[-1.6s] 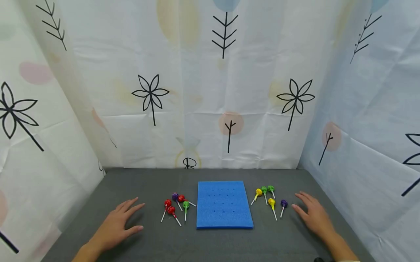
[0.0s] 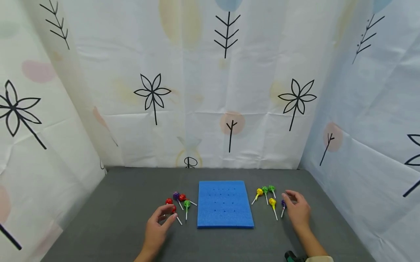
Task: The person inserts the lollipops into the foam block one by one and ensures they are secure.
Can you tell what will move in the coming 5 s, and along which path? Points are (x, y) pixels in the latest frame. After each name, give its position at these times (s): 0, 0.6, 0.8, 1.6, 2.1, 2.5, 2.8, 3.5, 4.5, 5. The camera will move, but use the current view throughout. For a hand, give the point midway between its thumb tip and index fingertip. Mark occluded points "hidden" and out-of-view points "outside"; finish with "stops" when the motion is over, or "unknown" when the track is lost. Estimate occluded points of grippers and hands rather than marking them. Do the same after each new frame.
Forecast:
purple lollipop: (283, 205) (283, 205) (283, 205) (284, 208) (282, 199) (275, 186) (271, 180) (258, 171) (240, 173) (234, 177)
left hand: (172, 211) (190, 212) (193, 214) (200, 216) stops
right hand: (286, 194) (284, 197) (283, 198) (282, 200) (279, 193) (271, 185) (266, 179) (255, 169) (237, 172) (232, 175)

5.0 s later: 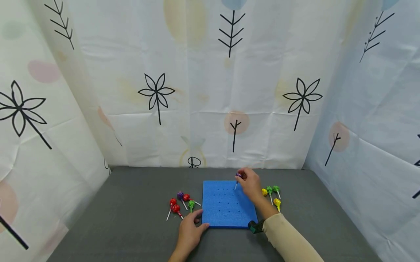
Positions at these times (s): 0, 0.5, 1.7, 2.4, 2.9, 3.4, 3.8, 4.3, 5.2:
right hand: (236, 175) (234, 176) (231, 180) (235, 177) (248, 180) (262, 187) (271, 193) (275, 200) (274, 204)

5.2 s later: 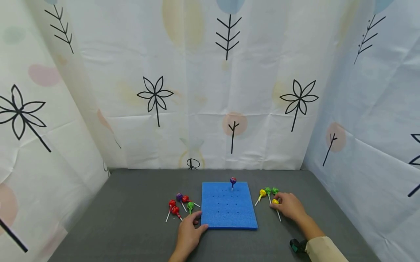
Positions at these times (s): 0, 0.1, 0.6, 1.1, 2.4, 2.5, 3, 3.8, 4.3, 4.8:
yellow lollipop: (276, 204) (276, 204) (274, 199) (269, 191) (249, 175) (248, 175) (243, 177) (240, 179) stops
right hand: (273, 205) (273, 205) (271, 201) (266, 191) (248, 174) (247, 174) (242, 176) (239, 179) (238, 180) (237, 182)

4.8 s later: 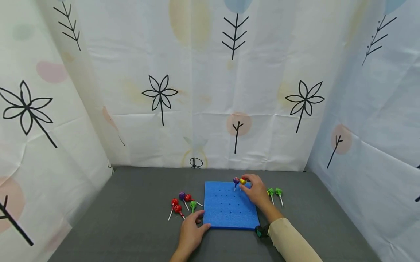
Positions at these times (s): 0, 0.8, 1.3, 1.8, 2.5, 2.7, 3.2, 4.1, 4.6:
right hand: (240, 182) (242, 181) (249, 180) (258, 183) (266, 187) (267, 188) (270, 192) (276, 199) (278, 200)

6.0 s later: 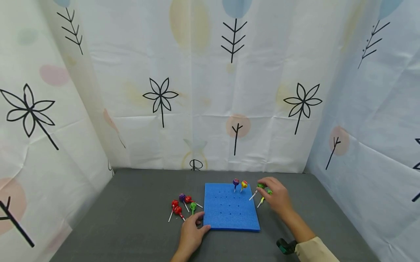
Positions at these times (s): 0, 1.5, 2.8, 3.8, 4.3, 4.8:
green lollipop: (260, 188) (242, 187) (242, 189) stops
right hand: (258, 187) (238, 187) (238, 188) (250, 184) (256, 188) (260, 191)

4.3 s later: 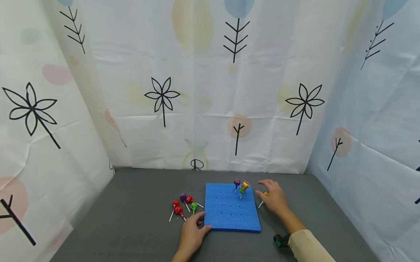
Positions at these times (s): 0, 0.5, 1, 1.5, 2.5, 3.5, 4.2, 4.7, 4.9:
yellow lollipop: (266, 195) (266, 195) (266, 195) (267, 196) (265, 193) (253, 175) (242, 170) (234, 173) (231, 175)
right hand: (257, 188) (261, 192) (264, 195) (265, 197) (263, 193) (251, 174) (238, 170) (230, 173) (228, 175)

